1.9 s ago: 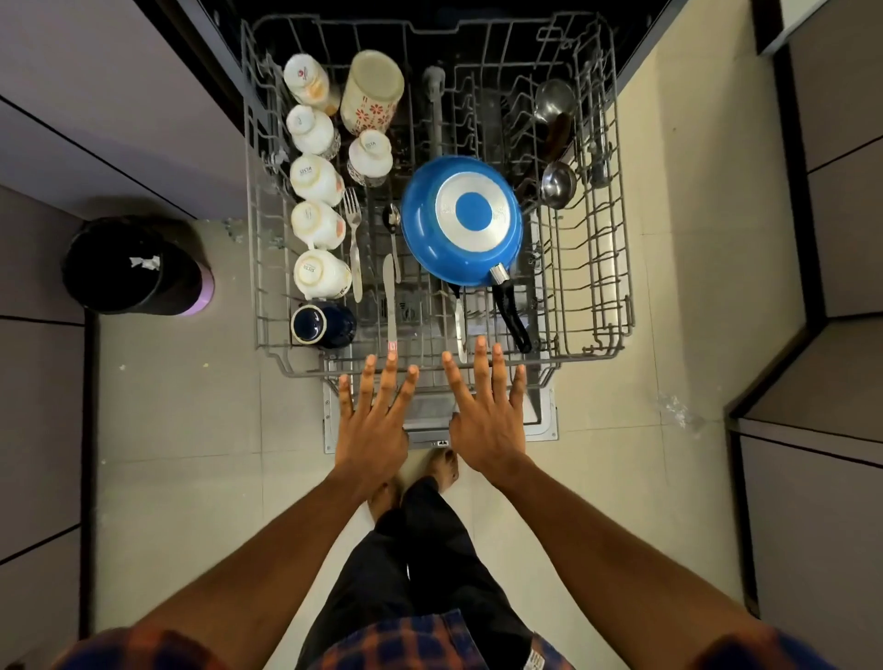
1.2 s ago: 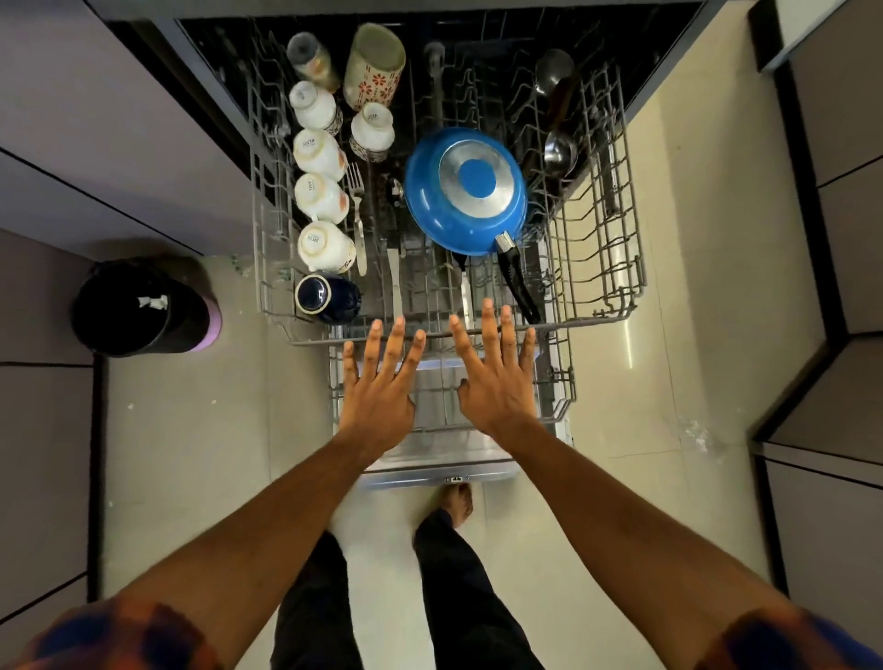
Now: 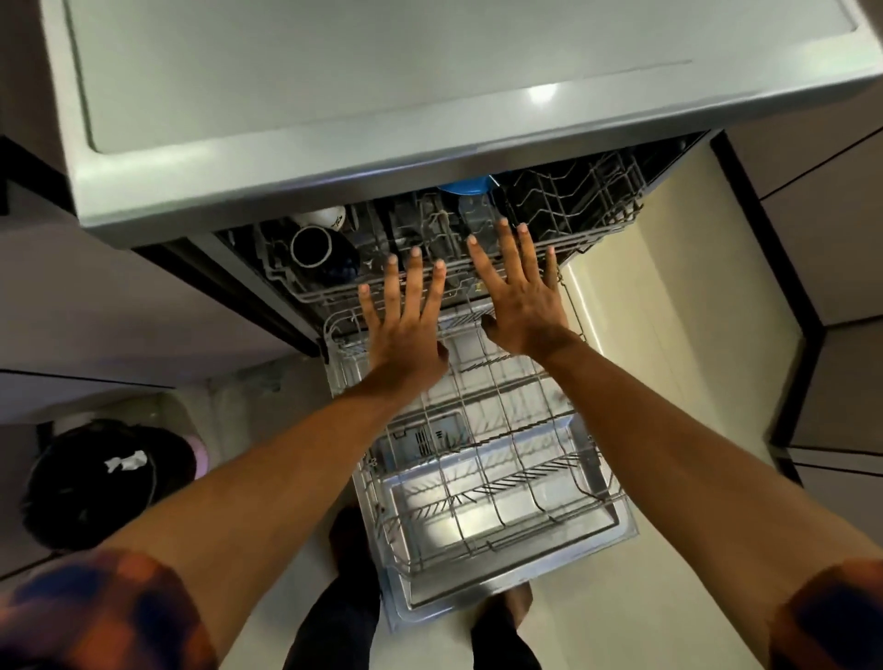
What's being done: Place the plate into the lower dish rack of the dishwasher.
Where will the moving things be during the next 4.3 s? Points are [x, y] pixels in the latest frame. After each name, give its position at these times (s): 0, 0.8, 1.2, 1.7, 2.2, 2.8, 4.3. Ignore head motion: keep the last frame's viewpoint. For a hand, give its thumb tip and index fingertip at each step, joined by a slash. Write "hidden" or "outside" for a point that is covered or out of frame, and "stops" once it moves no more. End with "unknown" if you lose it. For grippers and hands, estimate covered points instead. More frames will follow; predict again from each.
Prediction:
upper dishwasher rack with cups and pan: [448, 228] [451, 224] [444, 209] stops
left hand: [435, 351]/[433, 262] [434, 316]/[426, 222] [381, 328]/[379, 294] outside unknown
right hand: [493, 322]/[477, 237] [479, 287]/[467, 197] [452, 301]/[455, 270] [271, 476]/[271, 432] outside unknown

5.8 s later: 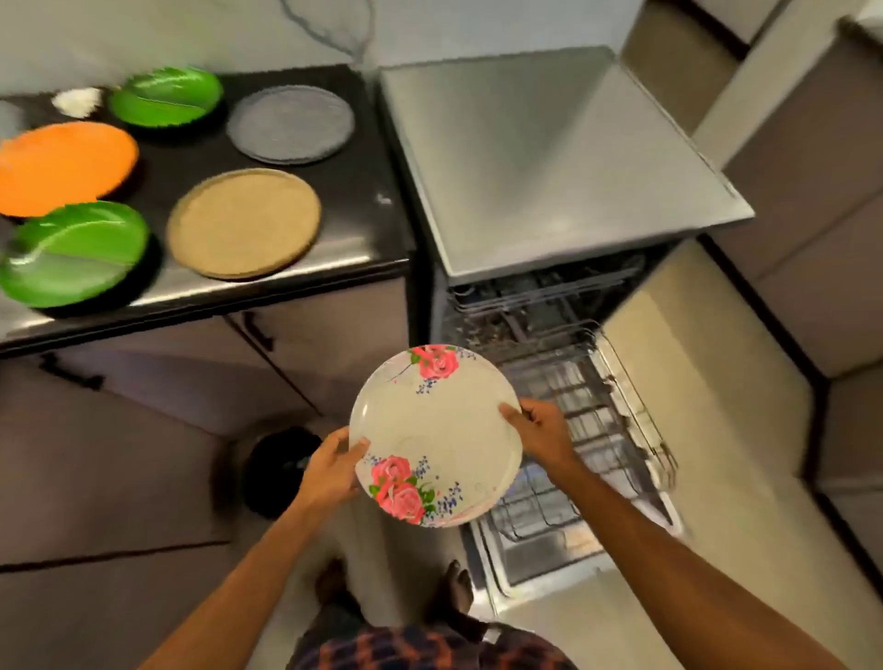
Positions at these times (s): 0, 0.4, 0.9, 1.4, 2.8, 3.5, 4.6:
white plate with pink flowers: [436, 435] [491, 465] [500, 470] [513, 478] [511, 474] stops
left hand: [364, 443]/[364, 439] [431, 453]/[436, 437] [475, 453]/[468, 438] [495, 466]/[490, 454] [503, 467]/[488, 463] [389, 492]/[391, 491] outside
right hand: [500, 407]/[519, 437] [550, 473]/[549, 478] [582, 502]/[588, 510] [575, 525]/[595, 542] [568, 533]/[568, 544] [518, 500]/[516, 501] outside

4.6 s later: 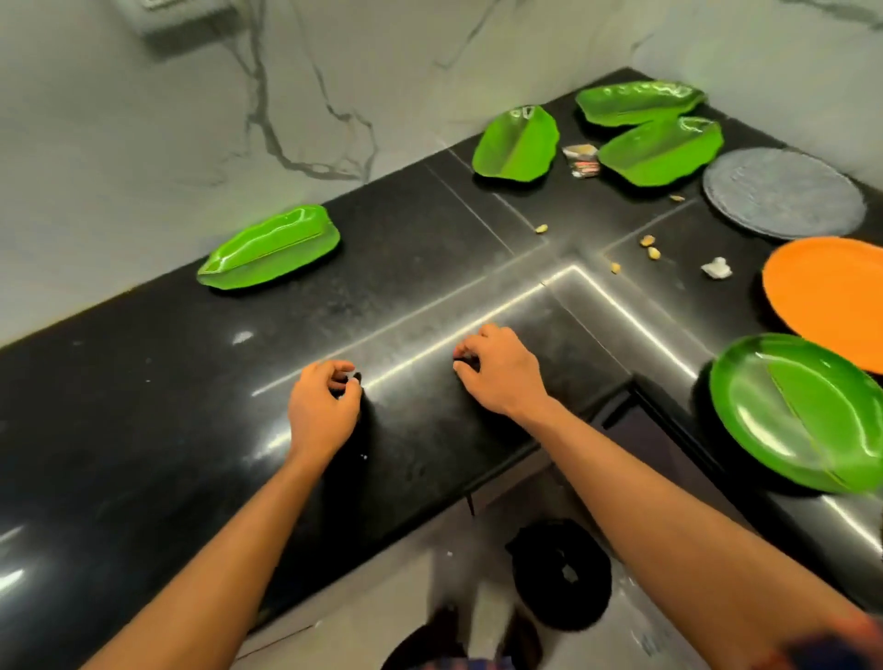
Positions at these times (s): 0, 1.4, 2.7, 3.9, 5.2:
long green leaf-shaped plate: [270, 247] [283, 225] outside outside outside
left hand: [351, 381]/[353, 370] [302, 264]/[304, 262] outside outside outside
right hand: [457, 363]/[458, 357] [437, 315]/[437, 315] outside outside outside

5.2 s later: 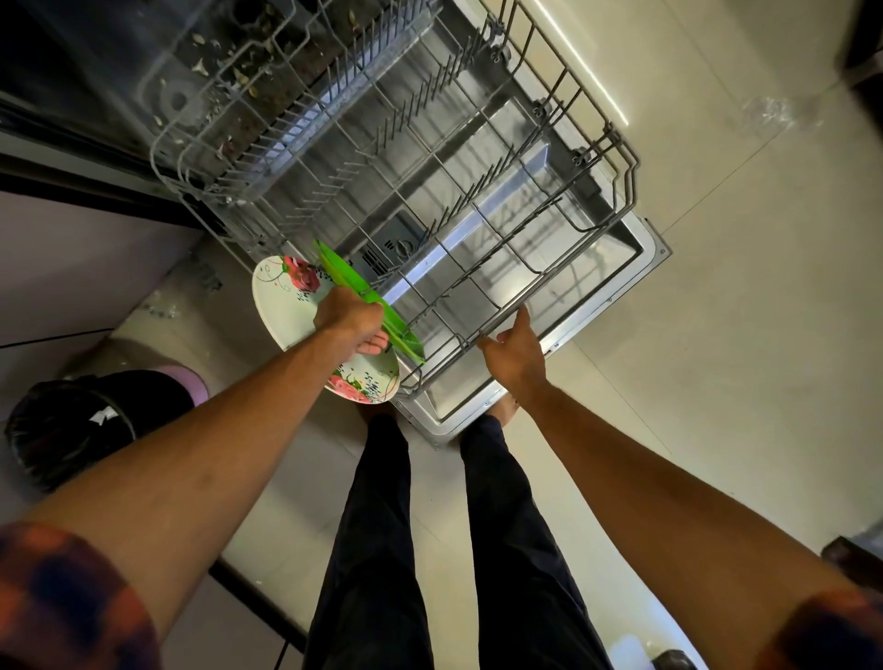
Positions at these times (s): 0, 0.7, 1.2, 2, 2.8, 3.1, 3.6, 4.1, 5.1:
left hand: [378, 312]/[372, 320] [371, 327]/[368, 339] outside outside outside outside outside unknown
right hand: [477, 334]/[520, 302] [477, 352]/[477, 351] [253, 412]/[269, 411] unknown

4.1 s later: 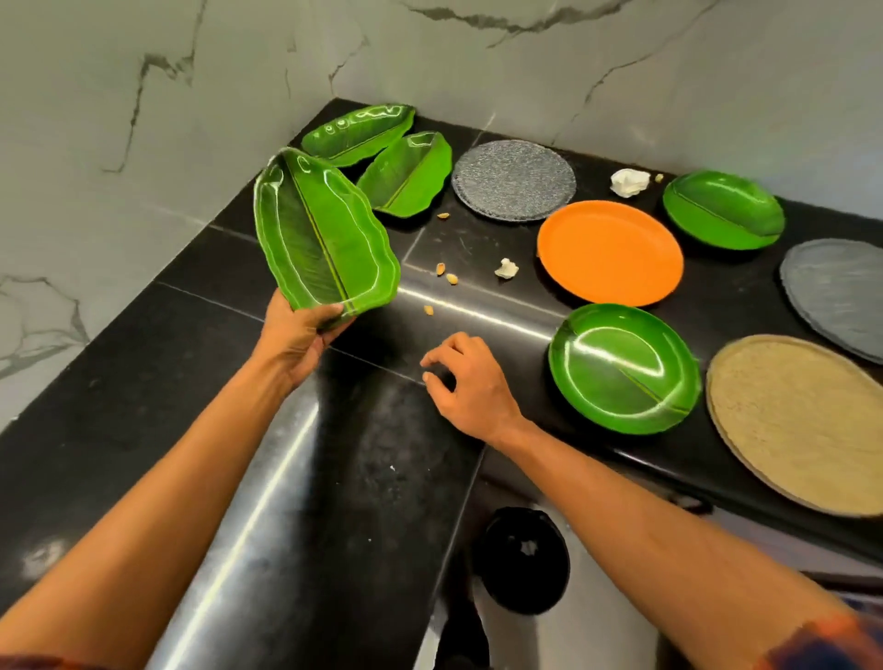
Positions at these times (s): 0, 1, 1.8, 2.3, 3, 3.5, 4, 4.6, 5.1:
green leaf-shaped plate: [326, 235] outside outside outside outside outside outside outside outside
left hand: [342, 315]/[327, 277] outside outside outside outside outside outside outside outside
right hand: [430, 377]/[428, 366] outside outside outside outside outside outside outside outside

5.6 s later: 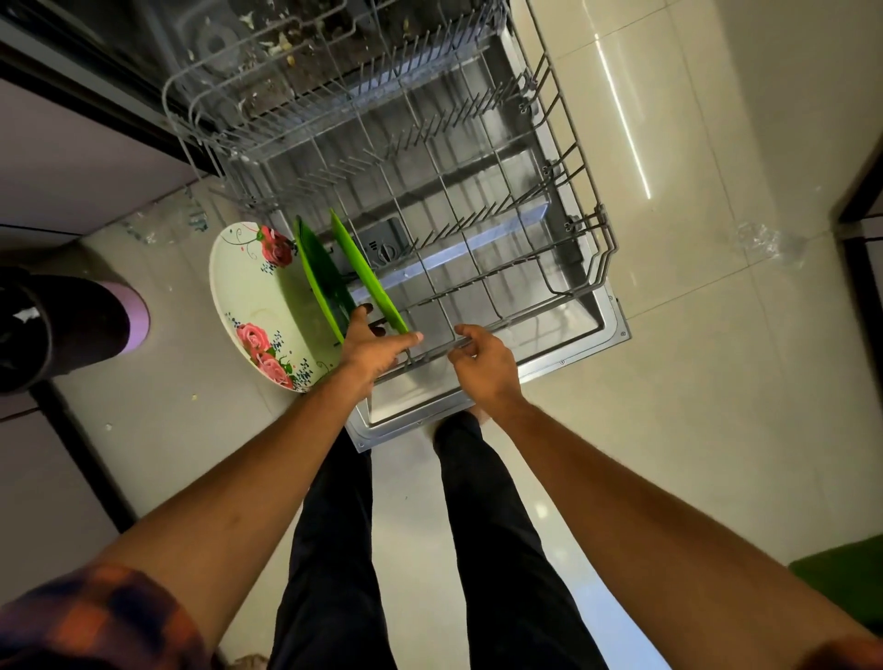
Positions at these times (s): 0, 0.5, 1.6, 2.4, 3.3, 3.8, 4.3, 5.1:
green leaf-shaped plate: [368, 273] [386, 286] stops
left hand: [426, 335]/[371, 306] [306, 389]/[310, 376] unknown
right hand: [454, 349]/[458, 326] [417, 340]/[411, 344] unknown

